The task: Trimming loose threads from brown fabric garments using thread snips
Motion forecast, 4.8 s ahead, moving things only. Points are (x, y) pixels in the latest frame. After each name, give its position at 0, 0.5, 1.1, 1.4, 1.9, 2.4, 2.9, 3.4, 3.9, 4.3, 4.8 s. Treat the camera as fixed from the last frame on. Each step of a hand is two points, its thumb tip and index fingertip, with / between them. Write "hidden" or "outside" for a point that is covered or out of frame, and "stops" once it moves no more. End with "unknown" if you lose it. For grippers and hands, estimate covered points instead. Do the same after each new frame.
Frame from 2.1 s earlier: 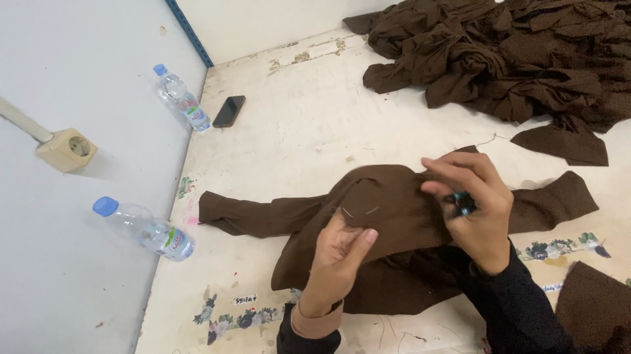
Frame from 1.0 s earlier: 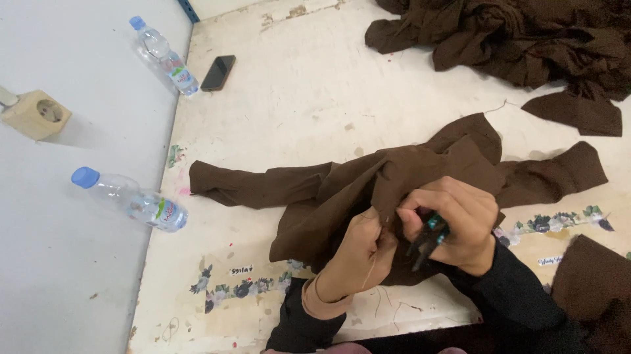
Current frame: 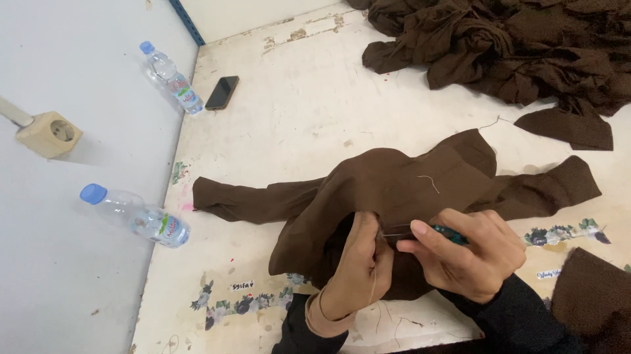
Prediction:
brown long-sleeved shirt: (394, 211) (397, 210) (391, 214) (393, 213) (394, 211) (387, 214) (376, 212) (393, 222) (390, 224) (378, 230) (383, 230)
teal and black thread snips: (434, 233) (425, 225) (420, 255) (443, 239) (413, 213) (409, 253) (407, 255) (469, 191) (450, 199) (424, 219) (425, 224)
left hand: (381, 241)/(389, 203) (384, 241)/(391, 192) (395, 250)/(363, 179) (372, 248)/(340, 172) (378, 255)/(349, 175) (365, 249)/(333, 170) (334, 194)/(319, 173) (396, 237)/(383, 181) (350, 195)/(358, 209) (312, 190)/(321, 188) (382, 211)/(366, 207)
right hand: (402, 242)/(418, 223) (405, 226)/(410, 218) (391, 224)/(392, 221) (438, 270)/(428, 223) (404, 218)/(405, 212) (379, 265)/(380, 225) (381, 238)/(372, 225) (431, 169)/(430, 169) (410, 178)/(407, 177) (386, 202)/(382, 202) (385, 206)/(380, 198)

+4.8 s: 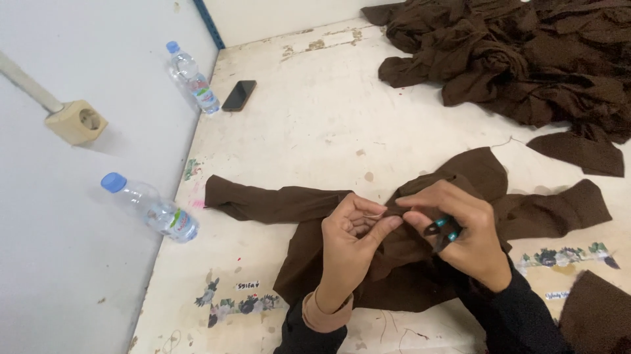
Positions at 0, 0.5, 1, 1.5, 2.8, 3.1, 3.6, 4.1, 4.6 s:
teal and black thread snips: (443, 232) (431, 237) (512, 153) (467, 184) (434, 197) (439, 195) (431, 217) (432, 230) (397, 213)
left hand: (399, 218)/(383, 213) (402, 226)/(394, 229) (396, 218)/(385, 223) (380, 212)/(373, 214) (357, 218)/(358, 190) (381, 213)/(376, 193) (373, 223)/(347, 171) (363, 220)/(330, 164) (349, 222)/(310, 165)
right hand: (404, 212)/(399, 204) (404, 216)/(407, 217) (490, 132)/(491, 131) (436, 175)/(439, 193) (409, 192)/(404, 191) (418, 179)/(414, 169) (400, 207)/(393, 215) (406, 223)/(396, 230) (384, 219)/(393, 201)

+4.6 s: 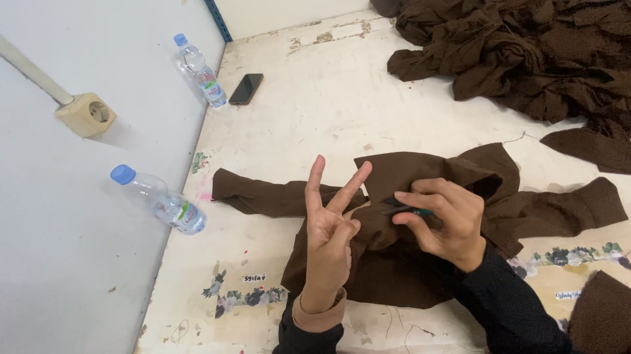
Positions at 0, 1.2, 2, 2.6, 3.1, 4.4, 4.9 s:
brown long-sleeved shirt: (402, 226) (414, 219) (411, 214) (407, 214) (398, 218) (397, 222) (401, 223)
teal and black thread snips: (406, 209) (436, 212) (468, 221) (466, 234) (435, 181) (401, 223) (427, 210)
left hand: (358, 217)/(319, 159) (392, 206)/(385, 221) (378, 195)/(377, 206) (351, 193)/(353, 201) (312, 191)/(310, 183) (361, 187)/(374, 189) (354, 193)/(353, 215)
right hand: (393, 215)/(403, 197) (400, 201)/(401, 188) (443, 225)/(429, 220) (425, 237)/(426, 235) (412, 180)/(425, 165) (381, 220)/(377, 200) (389, 211)/(390, 197)

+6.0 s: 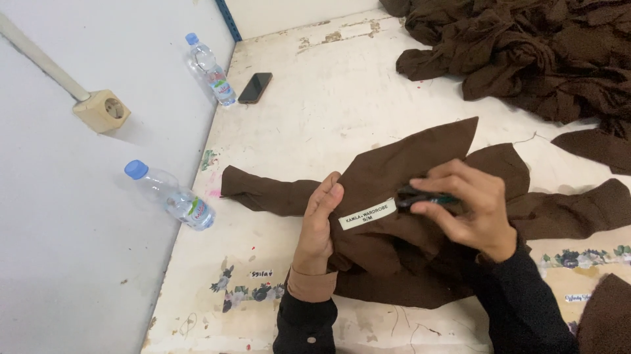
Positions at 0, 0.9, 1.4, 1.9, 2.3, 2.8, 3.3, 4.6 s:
brown long-sleeved shirt: (409, 216) (412, 222) (409, 220) (407, 222) (409, 224) (412, 223) (414, 232) (414, 229)
teal and black thread snips: (424, 198) (459, 194) (404, 249) (398, 239) (397, 235) (425, 216) (435, 214) (421, 210)
left hand: (341, 184)/(341, 191) (351, 193)/(349, 211) (360, 192)/(360, 212) (363, 192)/(361, 212) (367, 195)/(365, 213) (371, 196)/(366, 211) (393, 225)/(391, 212) (380, 209)/(374, 213)
right hand: (411, 201)/(415, 184) (422, 187)/(421, 201) (378, 231)/(377, 229) (371, 229)/(370, 215) (377, 240)/(376, 238) (386, 228)/(385, 223) (398, 223)/(405, 226) (405, 216)/(404, 207)

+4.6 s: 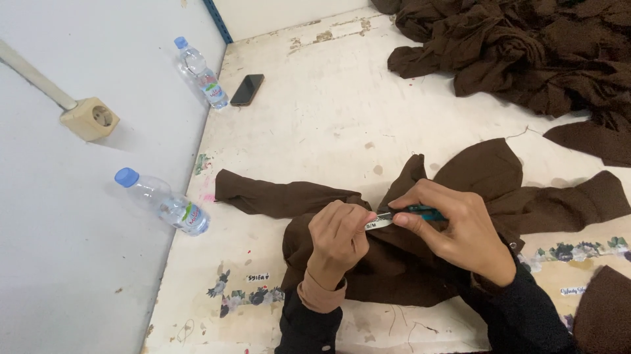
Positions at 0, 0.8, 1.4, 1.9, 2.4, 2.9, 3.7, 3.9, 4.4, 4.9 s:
teal and black thread snips: (410, 211) (415, 221) (380, 229) (377, 227) (377, 225) (376, 229) (410, 213) (419, 205) (429, 202) (400, 214)
left hand: (370, 212)/(364, 215) (339, 196)/(342, 200) (343, 203)/(345, 205) (345, 204)/(348, 205) (342, 204)/(346, 205) (347, 206)/(347, 207) (366, 211)/(339, 185) (381, 211)/(378, 210) (369, 214)/(348, 210) (371, 216)/(346, 214)
right hand: (395, 218)/(394, 209) (390, 223)/(387, 202) (370, 234)/(368, 219) (365, 229)/(365, 223) (367, 229)/(367, 221) (363, 230)/(365, 226) (387, 204)/(383, 208) (390, 190)/(390, 198) (416, 210)/(414, 186) (391, 215)/(390, 202)

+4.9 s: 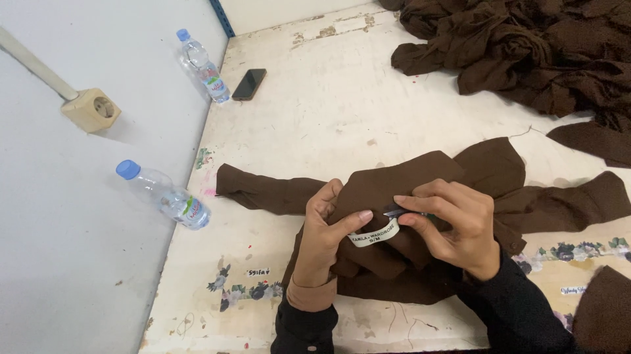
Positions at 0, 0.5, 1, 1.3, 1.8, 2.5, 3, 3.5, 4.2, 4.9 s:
teal and black thread snips: (404, 210) (426, 231) (422, 218) (426, 207) (466, 188) (466, 185) (471, 189) (445, 237) (412, 212) (471, 209)
left hand: (374, 212)/(349, 209) (380, 210)/(365, 208) (385, 211)/(367, 222) (387, 211)/(375, 226) (368, 214)/(357, 209) (353, 190)/(318, 154) (386, 200)/(381, 208) (381, 206)/(390, 197) (363, 201)/(367, 194) (356, 189)/(356, 193)
right hand: (395, 212)/(394, 199) (393, 215)/(389, 210) (392, 198)/(396, 193) (403, 192)/(405, 196) (428, 167)/(432, 138) (419, 182)/(419, 187) (435, 167)/(431, 161) (404, 215)/(405, 197) (394, 213)/(405, 195) (428, 193)/(433, 184)

